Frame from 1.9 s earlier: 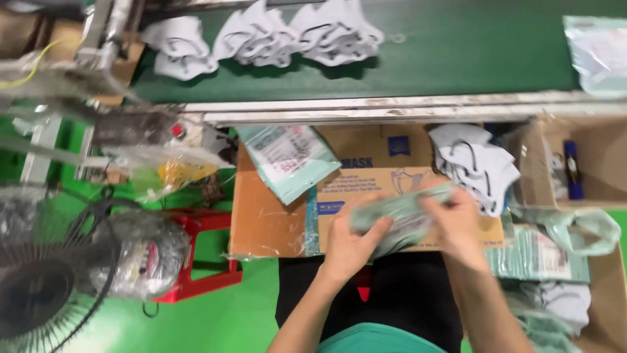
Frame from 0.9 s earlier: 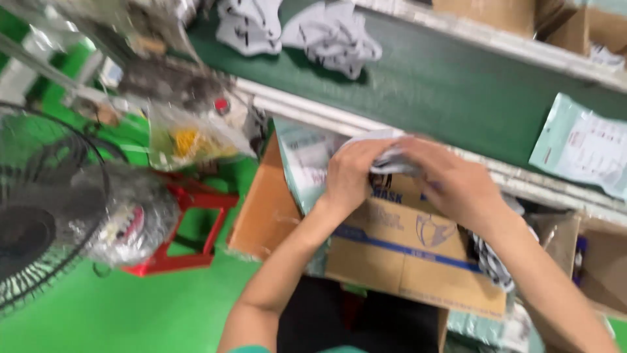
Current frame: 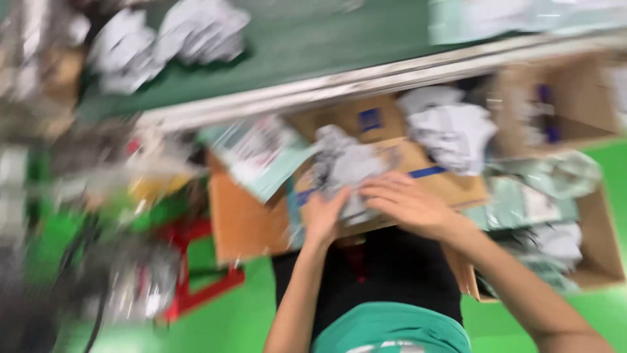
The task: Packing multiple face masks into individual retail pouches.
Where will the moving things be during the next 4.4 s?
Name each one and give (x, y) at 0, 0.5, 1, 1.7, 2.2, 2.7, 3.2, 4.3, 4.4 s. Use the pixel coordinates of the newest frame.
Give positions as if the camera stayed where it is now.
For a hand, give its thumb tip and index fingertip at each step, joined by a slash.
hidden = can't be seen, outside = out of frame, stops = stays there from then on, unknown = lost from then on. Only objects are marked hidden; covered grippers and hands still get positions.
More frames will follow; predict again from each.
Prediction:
bunch of grey face masks: (345, 172) hidden hidden (348, 134) (306, 159) (323, 148) (321, 143) (363, 181) (360, 181)
mint green mask pouch: (260, 152) (260, 152) (260, 152) (260, 152) (254, 151) (306, 115) (310, 136) (363, 175) (361, 172)

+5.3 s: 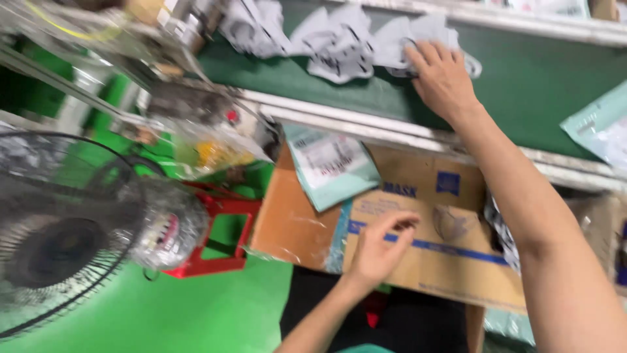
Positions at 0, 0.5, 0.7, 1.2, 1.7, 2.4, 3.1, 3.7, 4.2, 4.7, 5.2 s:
bunch of grey face masks: (419, 47) (437, 215) (422, 234) (426, 236) (416, 201) (420, 233) (423, 197) (452, 247) (447, 278) hidden hidden
mint green mask pouch: (331, 165) (331, 165) (331, 165) (331, 165) (331, 165) (388, 186) (415, 194) (437, 234) (431, 256) (572, 176) (612, 141)
bunch of grey face masks: hidden hidden hidden hidden hidden hidden (426, 61) (426, 61) (426, 61) (426, 61) (407, 46)
left hand: (410, 231)/(415, 217) (389, 211)/(403, 198) (407, 251)/(393, 197) (412, 253)/(407, 207) (349, 190)/(350, 180) (415, 246)/(415, 240) (427, 252)/(429, 245) (412, 233)/(413, 226) (406, 244)/(408, 237) (392, 227)/(388, 193) (394, 204)/(395, 178)
right hand: (418, 81)/(407, 52) (452, 250)/(462, 202) (422, 265)/(454, 208) (404, 260)/(419, 223) (437, 196)/(435, 206) (427, 224)/(439, 217) (428, 233)/(425, 234) (488, 242)/(521, 224) (473, 238)/(470, 237) (583, 188)/(600, 187) (425, 66)/(406, 51)

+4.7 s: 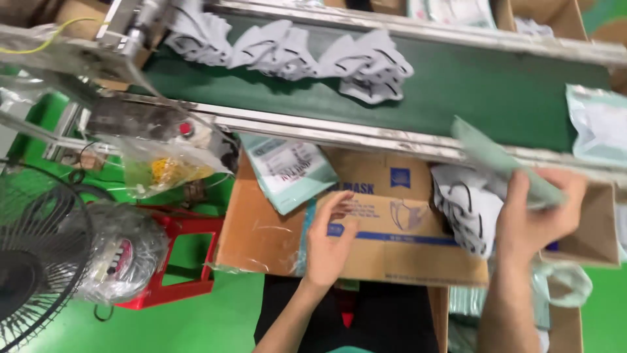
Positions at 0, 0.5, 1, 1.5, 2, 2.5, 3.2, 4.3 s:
mint green mask pouch: (505, 165) (530, 132) (530, 132) (530, 132) hidden hidden hidden hidden
bunch of grey face masks: (367, 65) (356, 59) (389, 213) (388, 234) (367, 191) (336, 193) (363, 233) hidden
mint green mask pouch: (288, 171) (288, 171) (288, 171) (288, 171) (288, 171) (285, 166) (348, 184) (400, 250)
left hand: (359, 227)/(352, 195) (359, 205)/(357, 180) (383, 246)/(367, 191) (385, 258)/(376, 203) (310, 192)/(310, 187) (314, 195)/(318, 184) (354, 226)/(351, 214) (401, 243)/(409, 231)
right hand: (513, 173)/(526, 171) (373, 77)/(355, 64) (392, 240)/(414, 189) (379, 260)/(409, 203) (382, 186)/(377, 181) (348, 188)/(348, 176) (380, 223)/(393, 203) (411, 260)/(417, 249)

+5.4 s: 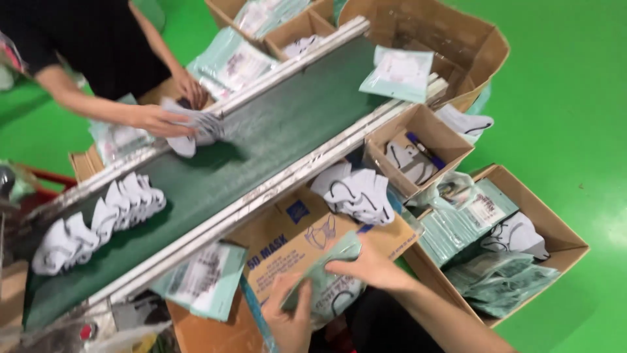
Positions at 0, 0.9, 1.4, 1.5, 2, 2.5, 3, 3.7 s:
mint green mask pouch: (328, 279) (368, 90) stops
thick bundle of empty pouches: hidden (516, 260) (494, 270) (499, 254) (402, 286) outside outside outside
left hand: (307, 283)/(303, 279) (397, 326)/(401, 309) (412, 317)/(418, 304) (442, 317)/(444, 305) (401, 307)/(397, 285) outside outside outside
right hand: (331, 265)/(330, 259) (480, 252)/(478, 246) (499, 267)/(499, 267) (508, 262)/(504, 252) (406, 308)/(403, 291) (224, 314)/(210, 313) outside outside

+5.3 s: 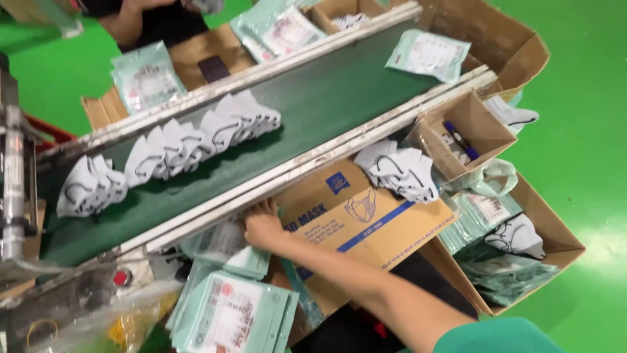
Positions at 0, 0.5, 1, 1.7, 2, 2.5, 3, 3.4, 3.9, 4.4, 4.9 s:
thick bundle of empty pouches: hidden hidden (236, 331) (282, 287) (270, 264) (252, 255) stops
thin stack of empty pouches: (227, 245) (227, 244) (275, 225) (261, 270) (249, 253) (240, 247) stops
bunch of grey face masks: (240, 120) (240, 120) (240, 120) (240, 120) (240, 120) (297, 81) (367, 211) (361, 216) (357, 217) (357, 216) (328, 218)
mint green mask pouch: hidden hidden hidden (261, 268) (248, 252) (238, 245) stops
right hand: (245, 226)/(248, 216) (252, 223)/(254, 219) (296, 217)/(297, 216) (288, 269)/(271, 239) (303, 165)/(289, 148) (313, 92)/(290, 84) (381, 232)/(366, 178) (362, 232)/(362, 176) (368, 250)/(359, 186) (362, 232)/(351, 219) (337, 214)/(334, 212)

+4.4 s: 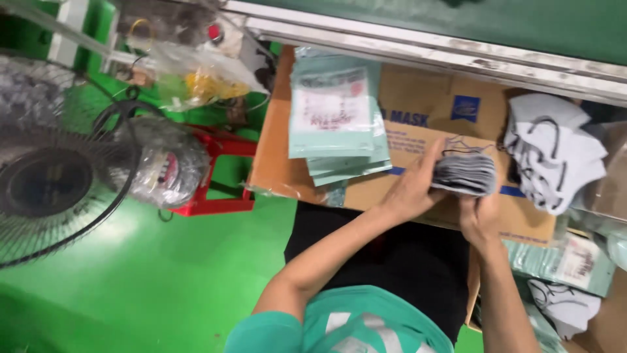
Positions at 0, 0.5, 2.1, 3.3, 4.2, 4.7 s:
bunch of grey face masks: (463, 173) (432, 150) outside (558, 183) hidden hidden
mint green mask pouch: (331, 105) (331, 105) (461, 146) (460, 194) outside outside
bunch of grey face masks: outside outside outside outside outside (450, 48)
left hand: (447, 191)/(441, 135) (334, 147)/(336, 142) unknown
right hand: (449, 189)/(455, 170) (444, 153)/(443, 149) (489, 183)/(496, 163) (483, 192)/(486, 190) (477, 44)/(469, 0) (506, 60)/(494, 38)

